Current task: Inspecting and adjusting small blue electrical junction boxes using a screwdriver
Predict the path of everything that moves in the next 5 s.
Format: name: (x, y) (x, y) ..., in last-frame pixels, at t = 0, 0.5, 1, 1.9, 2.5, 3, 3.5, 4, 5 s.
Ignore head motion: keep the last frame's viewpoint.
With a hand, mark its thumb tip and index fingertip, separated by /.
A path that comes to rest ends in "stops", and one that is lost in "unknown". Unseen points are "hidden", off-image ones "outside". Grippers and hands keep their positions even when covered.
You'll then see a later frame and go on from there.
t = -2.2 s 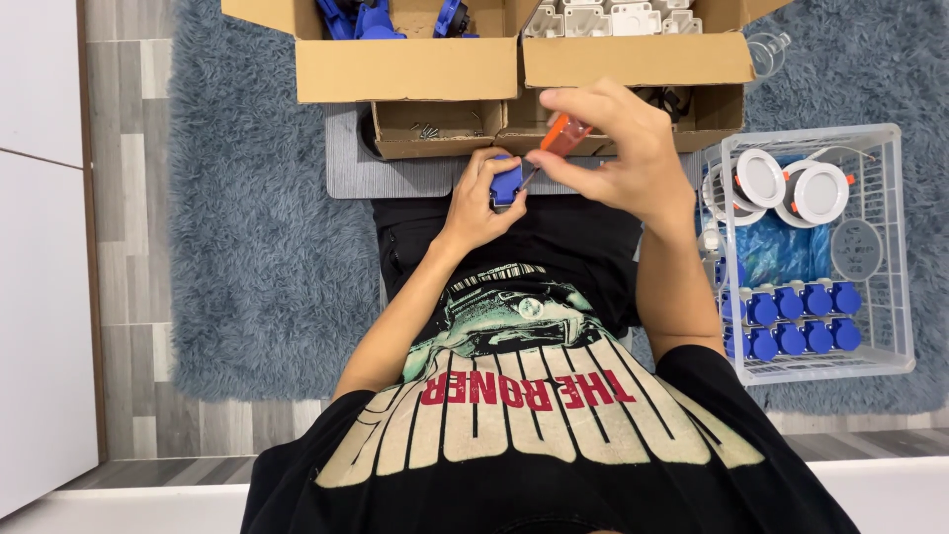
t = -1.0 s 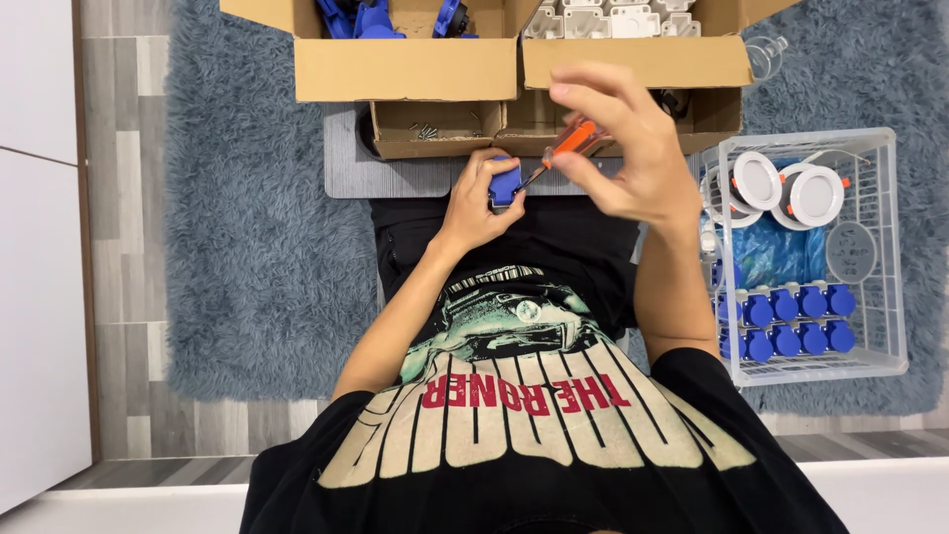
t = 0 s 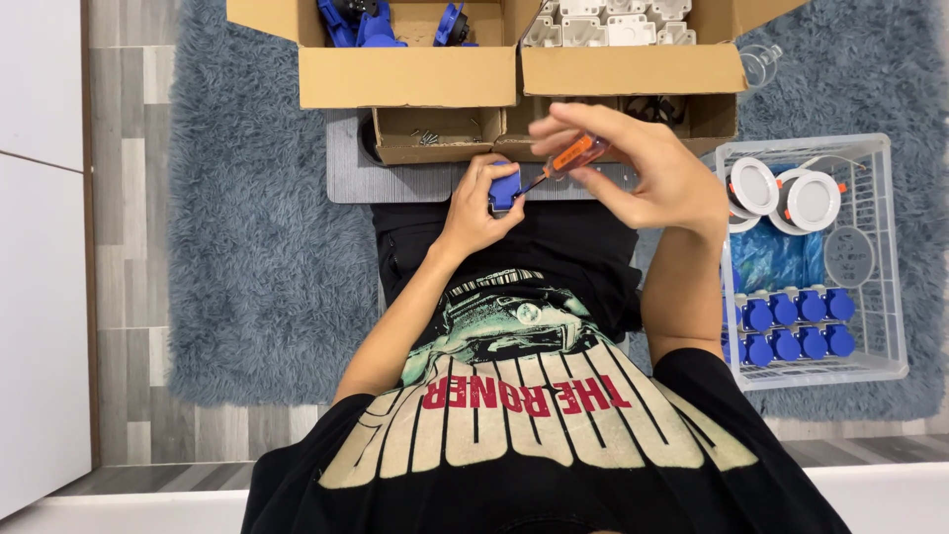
orange-handled screwdriver: (564, 159) (580, 185) (583, 237) (554, 263) (562, 229) (563, 199) (550, 220) (549, 208) (552, 334)
right hand: (576, 178)/(555, 110) (531, 145)/(556, 87) (564, 171)/(546, 107) (546, 186)/(532, 134) (559, 169)/(533, 102) (525, 147)/(551, 82) (551, 168)/(534, 111) (515, 156)/(535, 95) (524, 247)/(523, 189)

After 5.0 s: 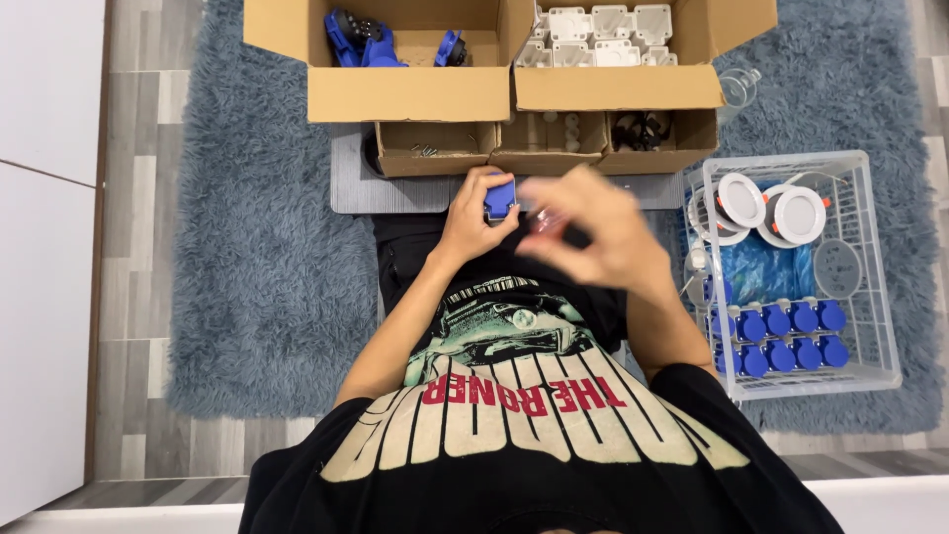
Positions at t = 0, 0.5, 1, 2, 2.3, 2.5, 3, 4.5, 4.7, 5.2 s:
assembled blue and white socket box: (500, 199) (488, 204) (481, 220) (514, 239) (503, 236) (505, 239) (510, 243) (504, 240) stops
orange-handled screwdriver: (543, 221) (491, 275) (501, 242) stops
left hand: (518, 209)/(510, 177) (509, 230)/(499, 178) (510, 245)/(490, 191) (498, 236)/(509, 214) (504, 249)/(504, 212) (511, 265)/(509, 219) (511, 278)/(510, 218) (502, 260)/(500, 213) (497, 252)/(500, 213) (504, 265)/(498, 205)
right hand: (521, 247)/(520, 191) (489, 292)/(474, 268) (515, 273)/(505, 251) (516, 271)/(526, 208) (513, 274)/(525, 200) (535, 246)/(528, 198) (517, 257)/(520, 206) (512, 269)/(525, 213) (511, 267)/(521, 214) (503, 265)/(518, 205)

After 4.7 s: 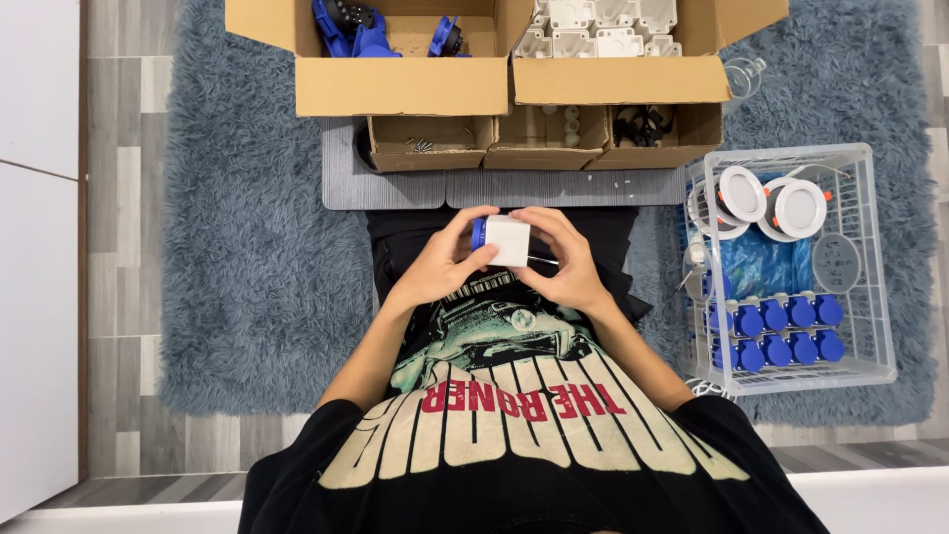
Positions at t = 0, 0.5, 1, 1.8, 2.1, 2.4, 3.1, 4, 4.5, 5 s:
assembled blue and white socket box: (501, 240) (505, 235) (545, 242) (539, 225) (565, 228) (656, 214) (772, 254) (745, 281) stops
left hand: (494, 251)/(496, 210) (500, 265)/(495, 204) (501, 256)/(504, 202) (510, 267)/(499, 210) (515, 265)/(507, 207) (548, 265)/(543, 207) (554, 433)/(600, 407) (564, 399)/(575, 399) (551, 317)/(557, 311) (409, 20)/outside
right hand: (507, 265)/(518, 212) (499, 264)/(515, 202) (504, 275)/(541, 218) (520, 255)/(526, 206) (529, 264)/(537, 209) (588, 256)/(601, 203) (747, 268)/(766, 249) (737, 254)/(747, 243) (626, 234)/(624, 233) (465, 284)/(458, 281)

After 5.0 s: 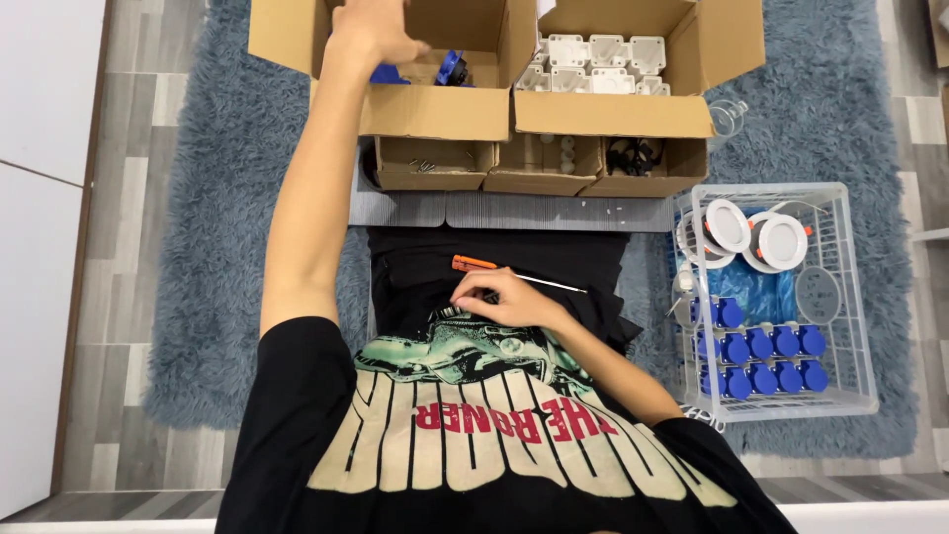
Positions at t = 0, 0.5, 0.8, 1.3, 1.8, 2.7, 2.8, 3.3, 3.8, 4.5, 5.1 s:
blue socket cover with black insert: (347, 45) (343, 40) (338, 38) (371, 57) (430, 91) (507, 233) (506, 231) (505, 229) (503, 219) (501, 216) (508, 208)
black rubber gasket: hidden hidden hidden hidden hidden hidden hidden hidden (638, 164) (635, 182) (528, 223)
left hand: (419, 50)/(400, 18) (410, 76)/(372, 43) (396, 63)/(365, 34) (364, 53)/(350, 34) (443, 116)/(437, 61) (504, 258)/(515, 220) (504, 254)/(514, 218) (503, 250)/(513, 214) (505, 241)/(511, 203) (502, 234)/(508, 203) (527, 247)/(532, 230)
right hand: (462, 304)/(456, 301) (459, 307)/(454, 305) (460, 308)/(454, 305) (474, 299)/(465, 299) (634, 155)/(630, 149) (612, 152)/(628, 155) (607, 148)/(627, 155) (627, 167)/(639, 156) (654, 165)/(644, 154) (658, 183)/(650, 161) (546, 218)/(535, 209)

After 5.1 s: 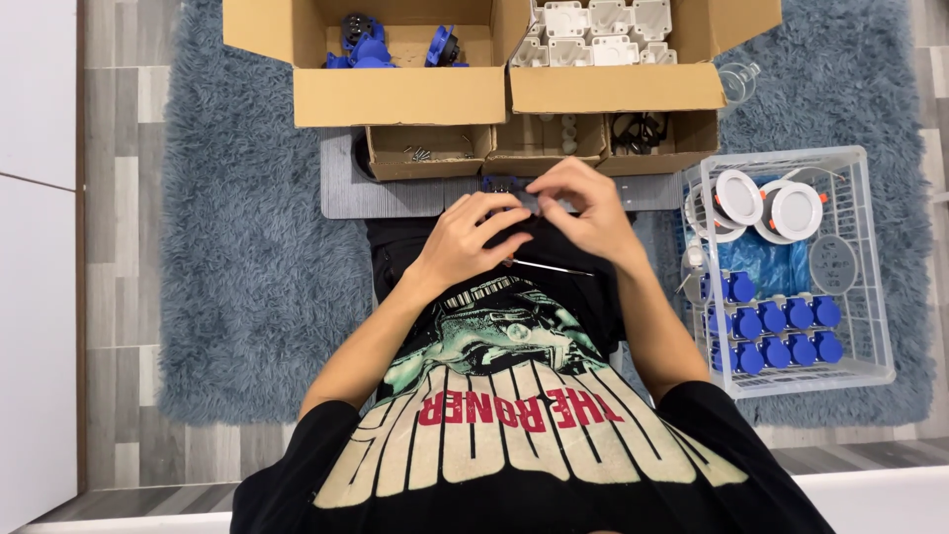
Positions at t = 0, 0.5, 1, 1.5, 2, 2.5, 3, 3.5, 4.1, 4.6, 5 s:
black rubber gasket: (525, 203) (518, 210) (512, 194) (515, 201) (512, 200) (508, 196) (507, 197) (508, 197) (510, 192) (504, 197) (503, 196)
left hand: (525, 228)/(529, 211) (505, 218)/(512, 208) (489, 204)/(496, 199) (501, 211)/(503, 206) (497, 212)/(500, 205) (491, 195)/(498, 195) (495, 198)/(500, 197) (496, 202)/(499, 204) (496, 212)/(496, 196) (506, 219)/(490, 175) (507, 220)/(483, 168)
right hand: (544, 198)/(532, 188) (532, 202)/(530, 187) (532, 198)/(534, 194) (529, 205)/(532, 189) (524, 204)/(524, 196) (522, 195)/(521, 193) (522, 195)/(521, 192) (521, 197)/(519, 197) (528, 205)/(525, 202) (520, 206)/(517, 204) (519, 206)/(517, 205)

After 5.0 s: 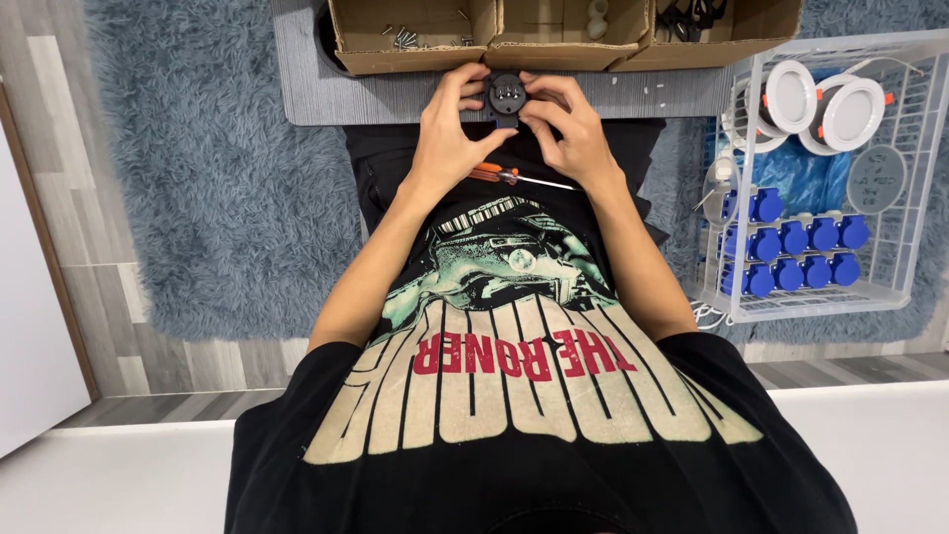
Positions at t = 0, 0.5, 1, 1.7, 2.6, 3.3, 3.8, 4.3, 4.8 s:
blue socket cover with black insert: (506, 98) (506, 109) (501, 120) (499, 120) (461, 109) (460, 99) (483, 107) (519, 159) (521, 158)
black rubber gasket: (506, 104) (505, 113) (503, 124) (501, 123) hidden hidden hidden hidden hidden
white plastic base housing: hidden hidden outside outside (557, 119) (568, 113) (553, 122) (543, 131) (544, 153)
left hand: (510, 134)/(481, 66) (505, 142)/(486, 80) (506, 154)/(492, 88) (502, 155)/(488, 85) (478, 132)/(452, 71) (481, 135)/(445, 63) (498, 143)/(471, 67) (523, 188)/(518, 130) (524, 188)/(523, 135)
right hand: (524, 118)/(522, 116) (587, 65)/(580, 74) outside outside (596, 100)/(581, 71) (595, 103)/(578, 96) (542, 150)/(571, 80) (519, 167)/(540, 101) (510, 180)/(525, 122)

